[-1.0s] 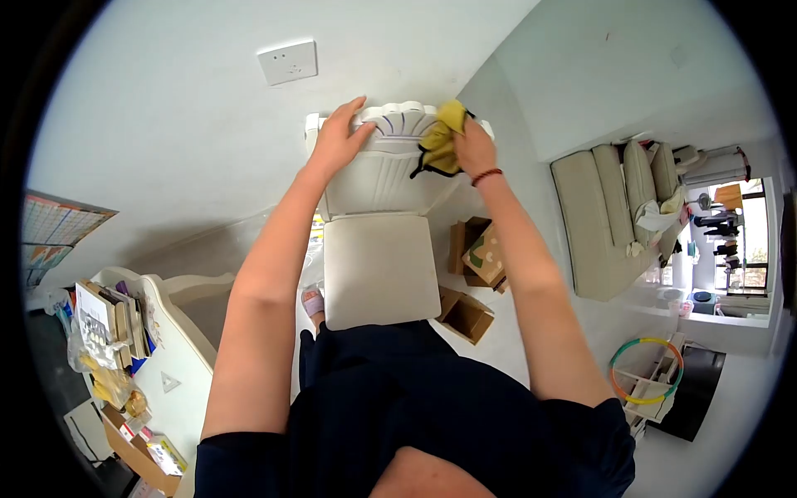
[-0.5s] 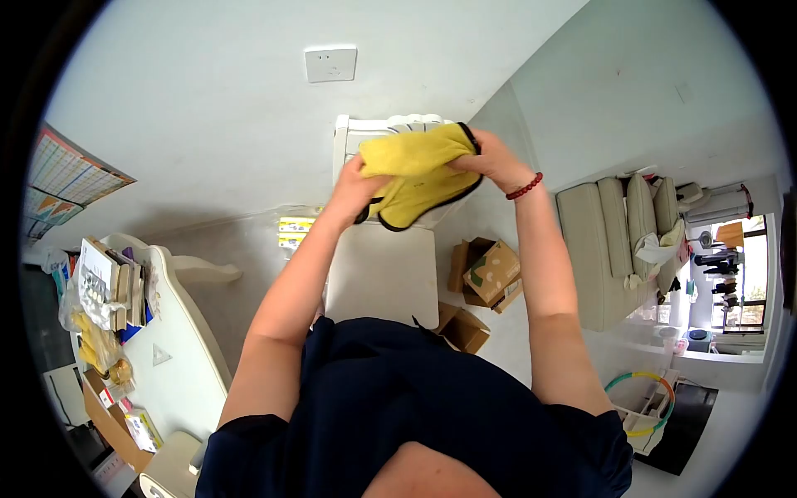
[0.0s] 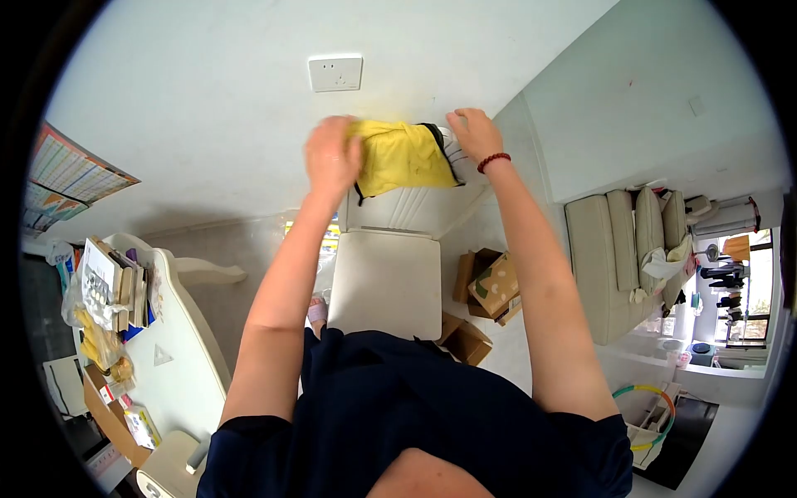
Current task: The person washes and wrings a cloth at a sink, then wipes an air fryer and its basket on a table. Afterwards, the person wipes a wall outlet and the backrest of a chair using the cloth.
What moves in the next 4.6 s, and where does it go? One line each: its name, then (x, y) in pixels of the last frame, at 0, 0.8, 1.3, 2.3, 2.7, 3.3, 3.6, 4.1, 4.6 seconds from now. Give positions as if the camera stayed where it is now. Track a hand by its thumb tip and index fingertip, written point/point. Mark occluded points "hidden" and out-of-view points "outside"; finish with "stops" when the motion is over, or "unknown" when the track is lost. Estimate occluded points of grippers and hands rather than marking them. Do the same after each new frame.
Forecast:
yellow cloth with dark edging: (401, 156) (364, 160) (379, 154) (349, 152) (328, 129) (323, 162) (397, 127) (356, 175) (346, 178)
left hand: (361, 138)/(349, 114) (365, 143)/(364, 129) (414, 115)/(408, 127) (321, 127)/(330, 125) (349, 133)/(352, 129) (308, 149)/(319, 141) (396, 128)/(392, 134) (368, 130)/(361, 141) (363, 152)/(361, 147)
right hand: (450, 113)/(459, 113) (458, 128)/(456, 140) (456, 127)/(454, 137) (457, 130)/(454, 136) (421, 118)/(427, 131) (424, 120)/(426, 129) (425, 123)/(429, 134) (416, 128)/(421, 140) (391, 133)/(397, 145)

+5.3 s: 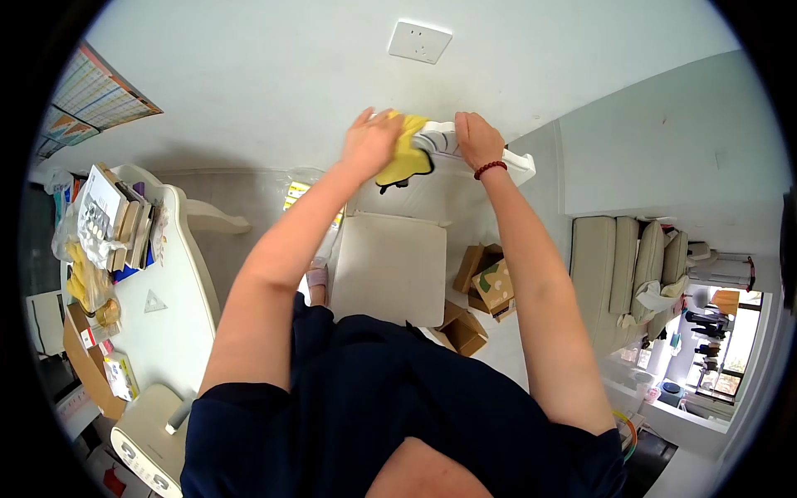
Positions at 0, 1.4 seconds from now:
yellow cloth with dark edging: (403, 149) (416, 140)
left hand: (396, 127)/(401, 116) (424, 146)/(426, 128)
right hand: (462, 115)/(462, 128) (479, 110)/(462, 109)

